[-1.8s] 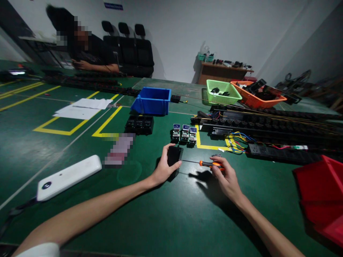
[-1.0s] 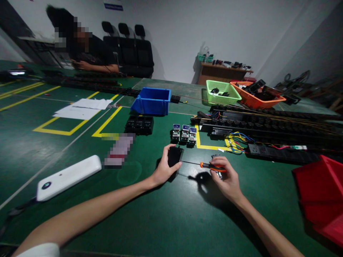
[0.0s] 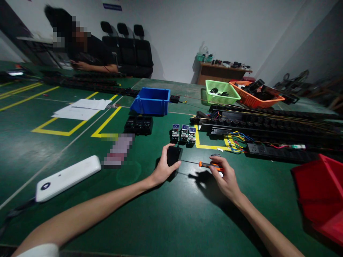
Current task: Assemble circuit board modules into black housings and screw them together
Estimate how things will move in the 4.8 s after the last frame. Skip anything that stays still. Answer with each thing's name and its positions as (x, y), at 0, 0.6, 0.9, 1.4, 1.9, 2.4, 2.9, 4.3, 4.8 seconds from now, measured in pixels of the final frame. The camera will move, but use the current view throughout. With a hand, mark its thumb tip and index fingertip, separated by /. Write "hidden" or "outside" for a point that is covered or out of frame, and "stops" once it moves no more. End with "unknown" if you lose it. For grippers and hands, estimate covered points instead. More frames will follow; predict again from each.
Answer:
black module housing: (174, 156) (174, 156) (174, 156) (174, 156) (174, 156) (174, 156) (174, 156) (183, 169) (182, 172)
orange and black screwdriver: (205, 165) (206, 165) (205, 165) (205, 166) (205, 166) (205, 166) (210, 162) (208, 181) (208, 181)
left hand: (180, 161)/(174, 145) (181, 161)/(174, 145) (180, 161)/(174, 145) (180, 161)/(174, 145) (180, 161)/(174, 145) (180, 161)/(174, 145) (179, 159)/(174, 144) (182, 174)/(182, 150) (132, 145)/(114, 130)
right hand: (211, 167)/(210, 159) (211, 169)/(213, 162) (211, 168)/(210, 160) (211, 171)/(212, 164) (210, 171)/(210, 166) (211, 171)/(211, 164) (214, 167)/(216, 164) (183, 177)/(183, 163) (183, 179)/(185, 164)

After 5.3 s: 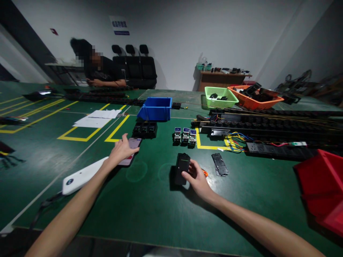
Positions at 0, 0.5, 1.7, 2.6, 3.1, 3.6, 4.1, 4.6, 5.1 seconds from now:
black module housing: (183, 168) (183, 167) (168, 156) stops
orange and black screwdriver: (205, 173) (205, 173) (200, 160) (196, 164) (198, 166) (197, 165) stops
left hand: (139, 148)/(127, 134) (176, 168)/(179, 156) (174, 158)/(166, 143) (176, 161)/(168, 143) stops
right hand: (183, 173)/(185, 161) (185, 171)/(186, 160) (202, 165)/(202, 164) (200, 170)/(198, 166) (202, 169)/(202, 168) (202, 169)/(201, 167) (202, 169)/(200, 162) (204, 168)/(202, 165) (204, 168)/(202, 157)

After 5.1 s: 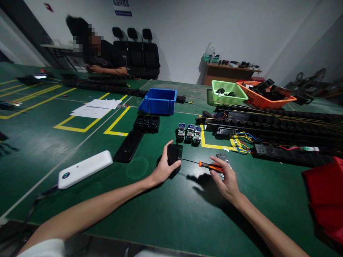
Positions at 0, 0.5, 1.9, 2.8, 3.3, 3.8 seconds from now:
black module housing: (175, 155) (175, 155) (176, 156) (189, 166) (188, 168) (188, 169)
left hand: (181, 161)/(172, 141) (182, 161)/(173, 141) (179, 158)/(175, 144) (186, 181)/(190, 155) (187, 181)/(190, 157) (187, 181)/(190, 158)
right hand: (211, 171)/(210, 159) (211, 172)/(213, 168) (208, 166)/(210, 165) (192, 174)/(194, 157) (194, 179)/(194, 158) (193, 178)/(194, 159)

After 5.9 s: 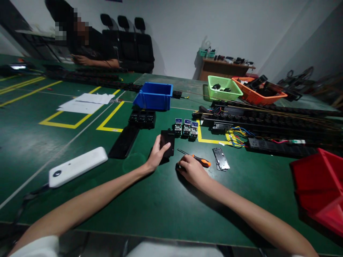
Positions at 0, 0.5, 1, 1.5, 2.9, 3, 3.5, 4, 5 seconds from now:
black module housing: (168, 143) (172, 149) (176, 152) (175, 152) (175, 153) (175, 153) (175, 153) (172, 151) (170, 150)
left hand: (169, 143)/(168, 137) (177, 152)/(170, 135) (184, 162)/(176, 139) (184, 163)/(175, 140) (184, 165)/(175, 141) (184, 164)/(175, 141) (184, 162)/(175, 140) (179, 155)/(169, 137) (176, 155)/(169, 139)
right hand: (179, 169)/(177, 167) (184, 160)/(182, 161) (185, 158)/(185, 155) (184, 159)/(185, 157) (185, 159)/(185, 159) (185, 159)/(185, 159) (185, 159)/(184, 155) (201, 163)/(202, 159) (206, 159)/(205, 156)

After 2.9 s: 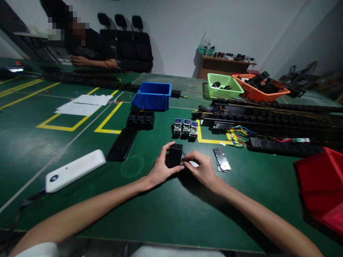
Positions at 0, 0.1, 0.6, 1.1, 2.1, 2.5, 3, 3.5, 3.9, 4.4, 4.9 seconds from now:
left hand: (184, 167)/(174, 143) (184, 167)/(174, 143) (183, 164)/(173, 142) (178, 158)/(167, 138) (175, 157)/(167, 140) (175, 156)/(168, 140) (175, 156)/(168, 140) (177, 157)/(168, 139) (178, 159)/(169, 140) stops
right hand: (184, 162)/(184, 161) (184, 162)/(184, 162) (184, 161)/(183, 158) (202, 165)/(202, 161) (206, 161)/(205, 158) (206, 161)/(205, 158) (205, 162)/(204, 158) (206, 161)/(206, 157) (208, 160)/(208, 159) (212, 159)/(211, 154) (212, 160)/(212, 158)

